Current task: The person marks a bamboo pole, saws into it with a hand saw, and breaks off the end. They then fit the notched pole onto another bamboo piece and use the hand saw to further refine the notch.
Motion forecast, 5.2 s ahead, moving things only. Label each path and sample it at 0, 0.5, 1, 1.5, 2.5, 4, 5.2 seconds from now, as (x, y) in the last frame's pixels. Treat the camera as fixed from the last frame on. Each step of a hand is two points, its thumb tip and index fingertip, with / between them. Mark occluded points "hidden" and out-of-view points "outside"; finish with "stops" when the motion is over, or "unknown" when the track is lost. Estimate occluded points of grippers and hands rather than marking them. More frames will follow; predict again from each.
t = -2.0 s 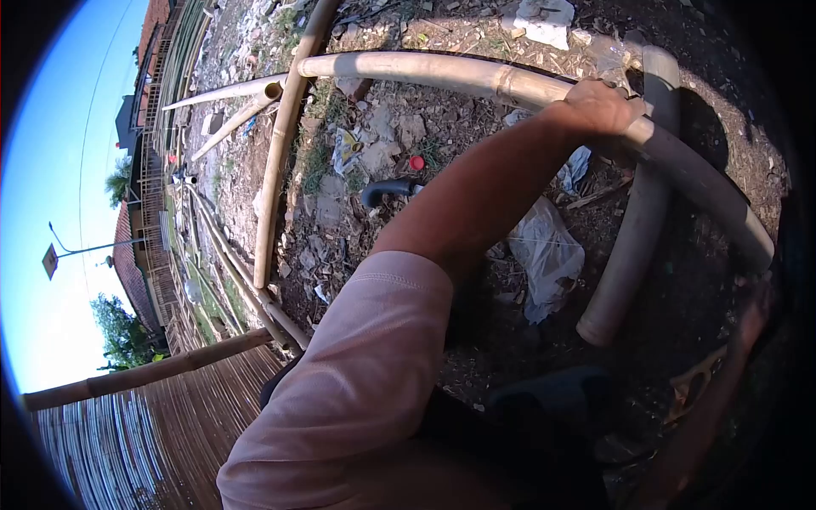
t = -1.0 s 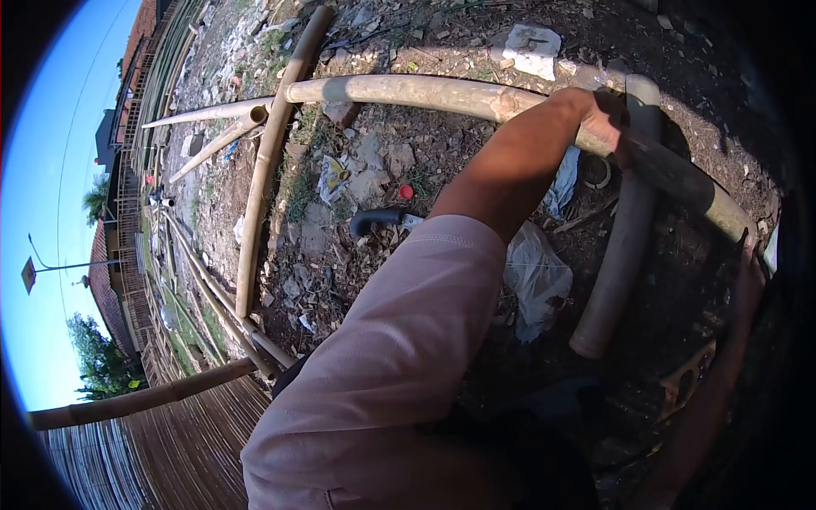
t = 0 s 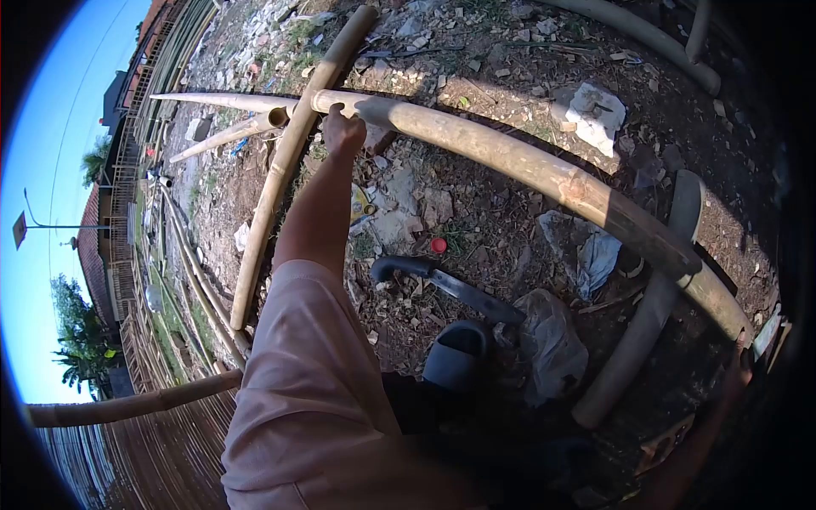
long bamboo pole: (580, 194) (597, 212) (611, 208) (589, 196) (650, 241) (631, 264) (660, 287)
left hand: (357, 117)/(342, 107) (359, 124)/(328, 100) (360, 130)/(359, 95) (472, 177)/(491, 129) (682, 317)/(721, 283) (682, 350)/(701, 314) (698, 352)/(721, 334)
right hand: (742, 339)/(738, 340) (749, 345)/(751, 354) (751, 339)/(758, 340) (746, 332)/(750, 346) (737, 342)/(740, 350) (704, 382)/(712, 371) (653, 450)/(673, 453)

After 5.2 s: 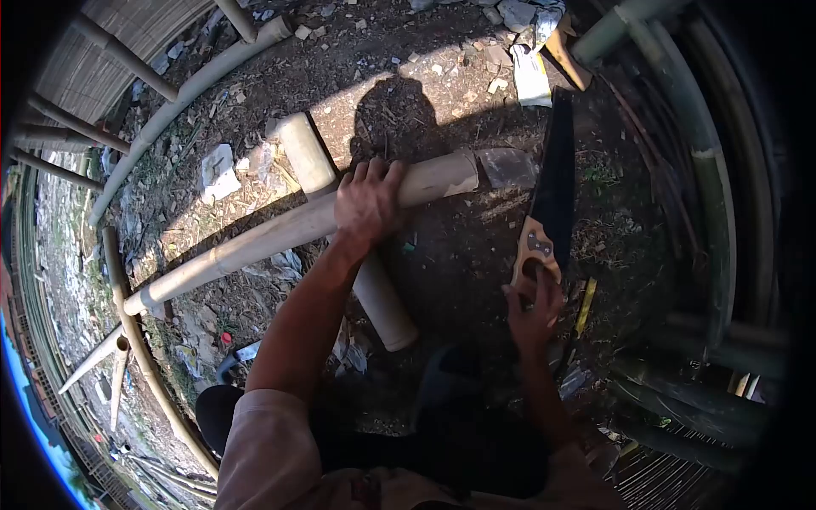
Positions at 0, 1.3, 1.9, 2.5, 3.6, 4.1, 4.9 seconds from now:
long bamboo pole: (261, 242) (274, 232) (271, 234) (275, 231) (271, 242) (266, 248) (203, 279)
hand saw with wooden handle: (548, 210) (496, 236) (499, 246) (506, 278) (483, 185) (473, 160) (549, 259)
left hand: (400, 204)/(400, 167) (426, 185)/(405, 151) (418, 185)/(403, 153) (414, 187)/(398, 157) (415, 181)/(399, 151) (416, 192)/(401, 155) (310, 248)/(294, 183)
right hand: (508, 290)/(537, 267) (570, 355)/(541, 349) (560, 378)/(535, 374) (554, 413)/(534, 405) (547, 270)/(527, 288) (528, 238)/(517, 256) (510, 333)/(534, 322)

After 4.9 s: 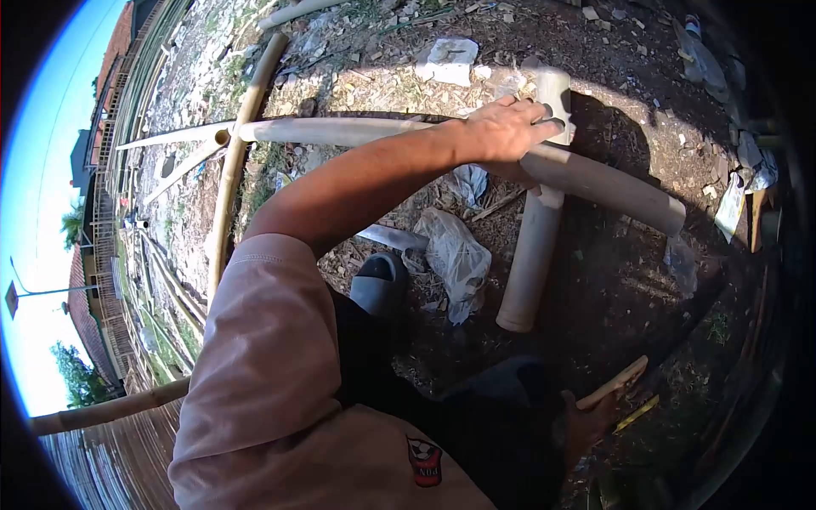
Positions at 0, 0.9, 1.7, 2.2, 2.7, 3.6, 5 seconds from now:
long bamboo pole: (402, 131) (365, 153) (359, 153) (402, 162) (426, 156) (512, 198) (562, 156)
hand saw with wooden handle: (650, 354) (663, 337) stops
left hand: (534, 190)/(558, 128) (421, 182)/(425, 153) (417, 189)/(423, 148) (530, 223)/(550, 182) (531, 220)/(557, 173) (674, 259)/(663, 219) (636, 256)/(653, 216)
right hand: (594, 388)/(615, 394) (571, 248)/(577, 191) (565, 245)/(571, 183) (566, 244)/(569, 179) (566, 237)/(576, 180) (593, 217)/(598, 205) (591, 377)/(602, 372)

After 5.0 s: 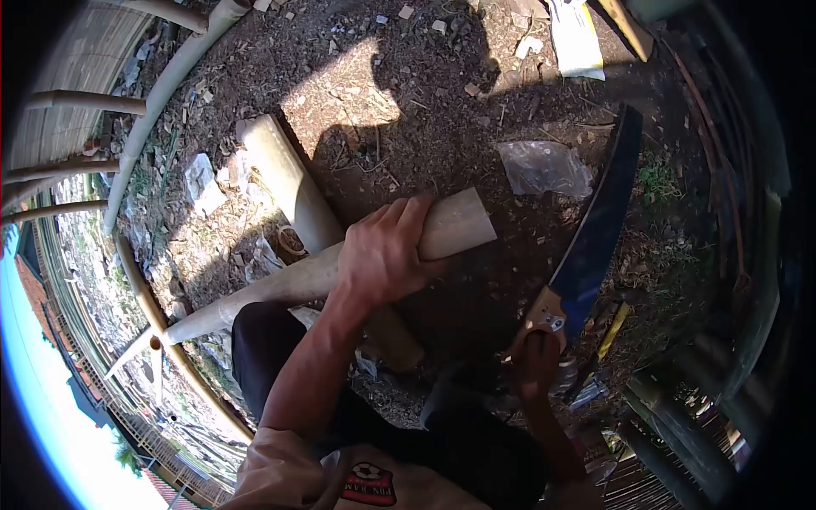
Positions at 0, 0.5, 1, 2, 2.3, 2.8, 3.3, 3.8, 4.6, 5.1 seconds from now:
long bamboo pole: (255, 297) (257, 263) (271, 316) (281, 318) (288, 312) (300, 319) (291, 314) (294, 310) (288, 302) (293, 306)
hand saw with wooden handle: (587, 255) (591, 254) (623, 262) (531, 351) (526, 325) (547, 311) (547, 328) (550, 328) (533, 283) (562, 320)
left hand: (442, 259)/(429, 198) (437, 261)/(427, 197) (468, 231)/(418, 221) (475, 228)/(424, 208) (468, 225)/(423, 200) (476, 237)/(426, 227) (474, 229)/(416, 223) (476, 226)/(421, 214) (433, 262)/(413, 199) (452, 256)/(417, 206)
right hand: (521, 349)/(528, 339) (520, 354)/(529, 339) (582, 406)/(575, 400) (556, 484)/(553, 453) (554, 465)/(549, 430) (564, 460)/(559, 426) (569, 449)/(556, 423) (577, 439)/(564, 418) (560, 431)/(546, 410) (571, 451)/(581, 435)

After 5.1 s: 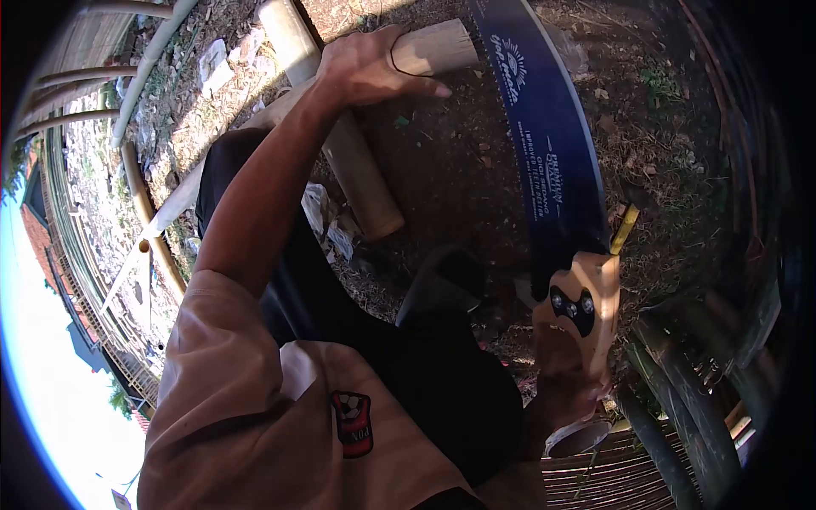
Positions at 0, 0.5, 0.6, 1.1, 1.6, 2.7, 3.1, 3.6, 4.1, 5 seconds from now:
hand saw with wooden handle: (561, 178) (513, 157) (513, 163) (535, 182) (522, 175) (523, 177) (531, 158) (527, 185) (540, 155) (536, 139)
left hand: (433, 75)/(405, 42) (448, 41)/(412, 48) (448, 42)/(412, 46) (446, 34)/(414, 39) (446, 35)/(415, 42) (448, 42)/(412, 34) (446, 30)/(407, 36) (452, 29)/(405, 32) (448, 33)/(403, 44) (416, 80)/(412, 42)
right hand: (575, 357)/(586, 343) (543, 357)/(535, 321) (539, 361)/(534, 327) (553, 383)/(547, 356) (544, 369)/(551, 343) (555, 375)/(553, 345) (557, 348)/(556, 325) (558, 375)/(558, 343) (578, 328)/(565, 296) (590, 304)/(555, 289)

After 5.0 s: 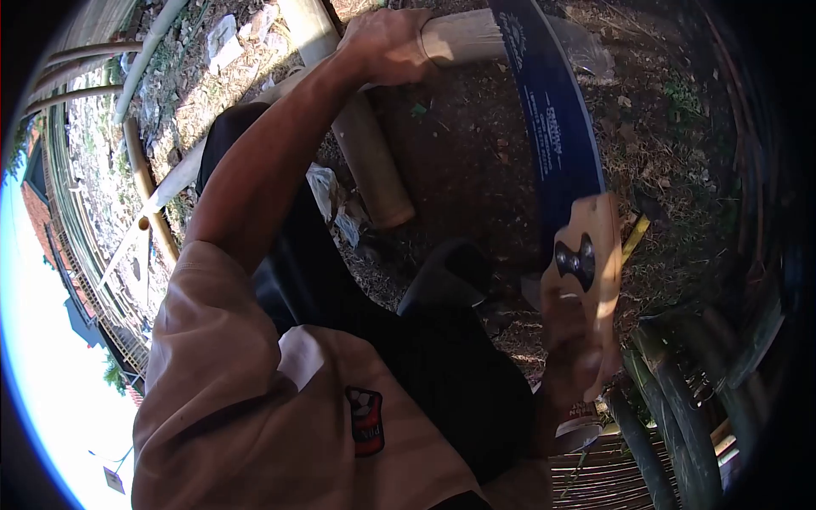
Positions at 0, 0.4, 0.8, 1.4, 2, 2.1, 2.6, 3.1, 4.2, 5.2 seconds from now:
long bamboo pole: (278, 92) (280, 93) (282, 92) (296, 89) (291, 92) (289, 94) (289, 93) (287, 95) (354, 85) (349, 81)
hand saw with wooden handle: (565, 147) (566, 151) (565, 166) (560, 111) (569, 195) (577, 156) (557, 121) (554, 199) (544, 180) (543, 123)
left hand: (442, 70)/(439, 29) (440, 70)/(436, 32) (439, 60)/(431, 30) (450, 80)/(431, 28) (449, 82)/(431, 35) (448, 82)/(429, 37) (454, 85)/(435, 42) (447, 79)/(433, 36) (437, 84)/(436, 37) (433, 70)/(426, 30)
right hand: (604, 320)/(568, 299) (625, 291)/(583, 282) (590, 322)/(560, 297) (595, 266)/(558, 262) (594, 318)/(566, 289) (607, 299)/(570, 281) (601, 253)/(557, 257) (570, 352)/(545, 326) (546, 328)/(538, 307) (541, 251)/(526, 246)

